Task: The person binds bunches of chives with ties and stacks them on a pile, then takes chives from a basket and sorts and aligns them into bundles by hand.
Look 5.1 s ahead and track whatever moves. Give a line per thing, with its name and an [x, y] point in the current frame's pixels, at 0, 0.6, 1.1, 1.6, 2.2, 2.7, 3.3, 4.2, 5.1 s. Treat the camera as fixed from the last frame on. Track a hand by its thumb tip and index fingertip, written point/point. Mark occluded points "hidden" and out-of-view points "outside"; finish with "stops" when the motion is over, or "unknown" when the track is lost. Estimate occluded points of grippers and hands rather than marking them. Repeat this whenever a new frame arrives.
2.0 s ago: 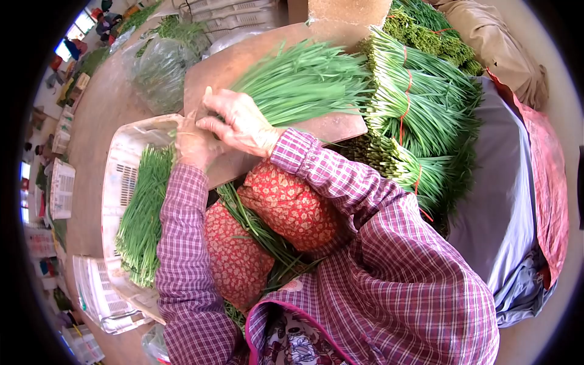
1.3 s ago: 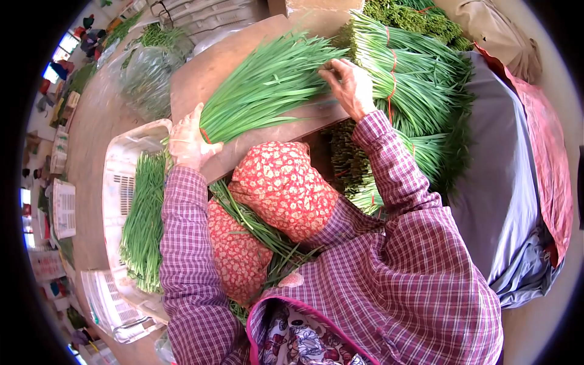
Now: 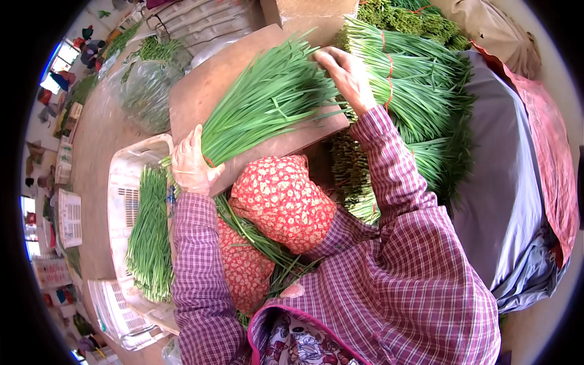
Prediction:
tied bunch of chives: [260, 102] [250, 114] [236, 115] [226, 124] [227, 124] [229, 119] [153, 192] [165, 113] [184, 102]
red plastic tie: [208, 161] [213, 157] [210, 152] [206, 144] [190, 152] [188, 142] [162, 149] [211, 135] [203, 113]
left hand: [220, 166]/[199, 125] [220, 164]/[198, 127] [218, 163]/[197, 130] [213, 160]/[194, 126] [214, 163]/[196, 131] [217, 166]/[192, 124] [157, 216]/[213, 191] [159, 164]/[161, 140] [179, 95]/[180, 75]
right hand: [317, 54]/[314, 62] [336, 31]/[328, 37] [204, 163]/[202, 156] [205, 137]/[206, 133] [190, 151]/[191, 142] [187, 147]/[190, 145] [144, 120]/[142, 124] [210, 114]/[208, 117] [210, 93]/[205, 96]

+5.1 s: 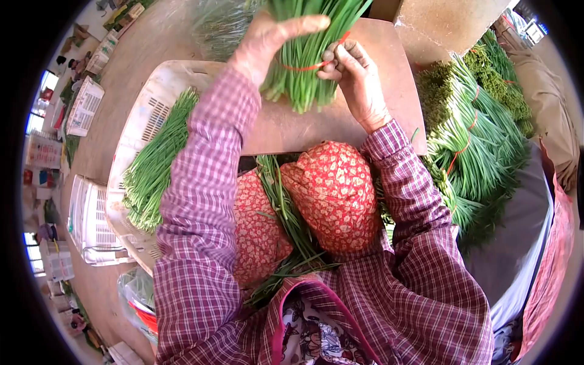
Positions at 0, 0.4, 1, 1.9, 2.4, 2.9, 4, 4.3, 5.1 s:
tied bunch of chives: [308, 41] [359, 64] [368, 91] [362, 88] [356, 95] [366, 84] [510, 195] [475, 184] [463, 185]
red plastic tie: [319, 64] [339, 67] [320, 84] [316, 82] [316, 85] [329, 111] [491, 192] [458, 178] [451, 169]
left hand: [322, 30]/[316, 13] [336, 122]/[314, 47] [284, 133]/[294, 65] [313, 124]/[300, 83] [315, 122]/[303, 89] [320, 119]/[309, 68] [482, 187]/[502, 163] [454, 174]/[468, 155] [440, 149]/[465, 136]
right hand: [340, 50]/[329, 49] [351, 64]/[344, 66] [313, 44]/[309, 46] [309, 43]/[303, 45] [302, 49]/[298, 53] [336, 131]/[336, 134] [493, 202]/[518, 182] [459, 186]/[479, 166] [439, 275]/[437, 273]

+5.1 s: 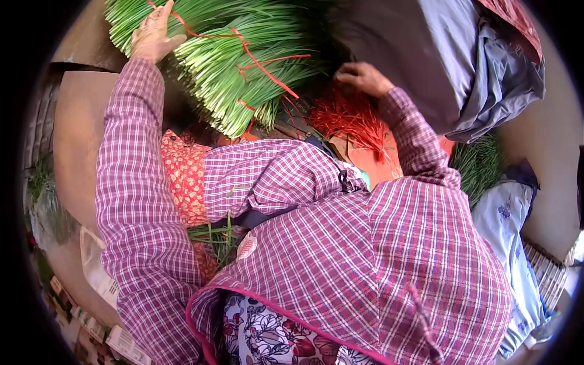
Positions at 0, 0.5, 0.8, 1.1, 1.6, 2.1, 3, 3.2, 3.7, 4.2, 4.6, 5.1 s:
red plastic tie: hidden hidden hidden [307, 95] [113, 190] [94, 143] [81, 139] stops
handful of loose chives: hidden hidden hidden hidden hidden hidden [131, 295] [134, 294] [138, 309] [142, 304] [141, 306] [126, 309]
left hand: [174, 35]/[169, 2] [89, 186]/[82, 171] [101, 219]/[97, 205] [111, 220]/[101, 204] [150, 184]/[136, 159] [166, 345]/[155, 341] [160, 309]/[152, 313] [160, 325]/[158, 333] [162, 319]/[159, 326] [163, 319]/[162, 321] [165, 317]/[164, 318] [155, 328]/[151, 337]
right hand: [337, 78]/[336, 78] [328, 106]/[341, 97] [333, 100]/[340, 95] [311, 110]/[311, 115] [79, 180]/[87, 158] [63, 119]/[59, 112] [141, 311]/[132, 313] [145, 308]/[137, 307] [149, 327]/[141, 324] [162, 319]/[150, 319] [160, 320]/[149, 321] [126, 322]/[118, 317]

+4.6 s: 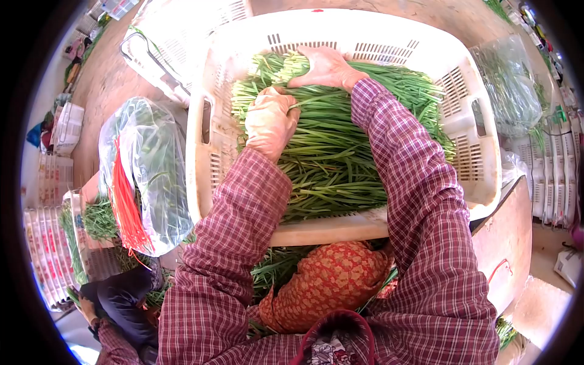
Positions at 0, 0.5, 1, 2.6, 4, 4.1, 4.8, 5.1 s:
handful of loose chives: [338, 80] [375, 71] [374, 76] [373, 343] [275, 266] [274, 266] [269, 297] [277, 302]
left hand: [294, 111]/[293, 104] [312, 98]/[307, 63] [381, 85]/[358, 63] [145, 306]/[457, 278] [264, 299]/[273, 293] [261, 300]/[270, 294] [256, 330]/[264, 306] [260, 335]/[269, 310]
right hand: [291, 86]/[300, 52] [366, 45]/[374, 31] [357, 78]/[365, 38] unknown

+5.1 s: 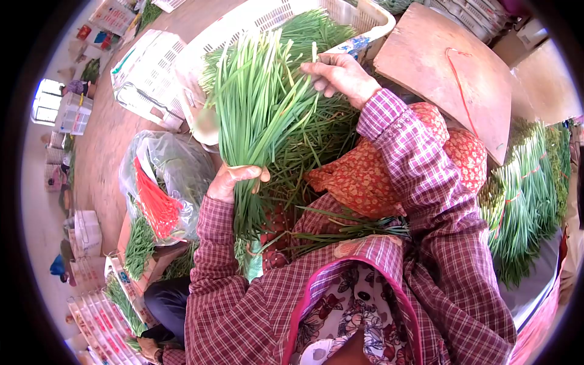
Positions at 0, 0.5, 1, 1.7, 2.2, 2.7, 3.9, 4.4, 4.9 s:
handful of loose chives: [252, 123] [257, 117] [235, 125] [247, 116] [244, 113] [231, 86] [234, 93] [246, 94] [222, 99]
left hand: [256, 169]/[262, 156] [262, 160]/[268, 149] [241, 173]/[246, 156] [247, 166]/[253, 149] [246, 166]/[248, 146] [200, 121]/[206, 106] [191, 113]/[197, 78] [196, 106]/[209, 68] [175, 120]/[175, 87]
right hand: [300, 67]/[303, 72] [327, 46]/[326, 48] [444, 14]/[438, 14] [300, 59]/[305, 52] [309, 45]/[324, 40] [353, 43]/[364, 20] [352, 57]/[363, 43] [285, 62]/[299, 52] [362, 65]/[375, 55]

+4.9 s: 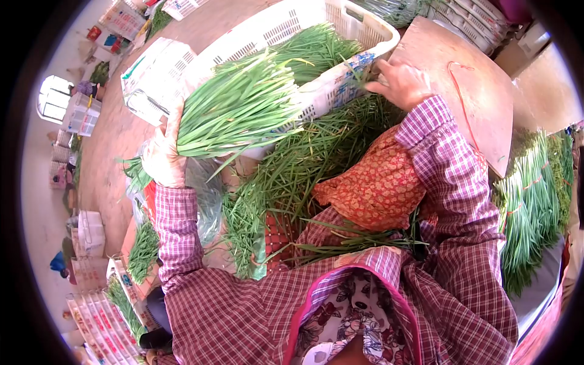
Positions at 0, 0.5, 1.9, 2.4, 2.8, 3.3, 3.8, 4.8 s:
handful of loose chives: [228, 114] [247, 123] [225, 116] [225, 117] [232, 109] [228, 113] [245, 121] [265, 129]
left hand: [182, 132]/[182, 101] [199, 129]/[207, 93] [180, 138]/[175, 107] [187, 137]/[174, 113] [187, 132]/[181, 109] [184, 142]/[188, 130] [228, 166]/[230, 154] [259, 178]/[264, 170]
right hand: [365, 81]/[377, 70] [273, 91]/[283, 75] [341, 80]/[349, 74] [340, 90]/[347, 82] [285, 96]/[286, 95] [344, 81]/[346, 63] [326, 59]/[328, 54] [332, 21]/[325, 22]

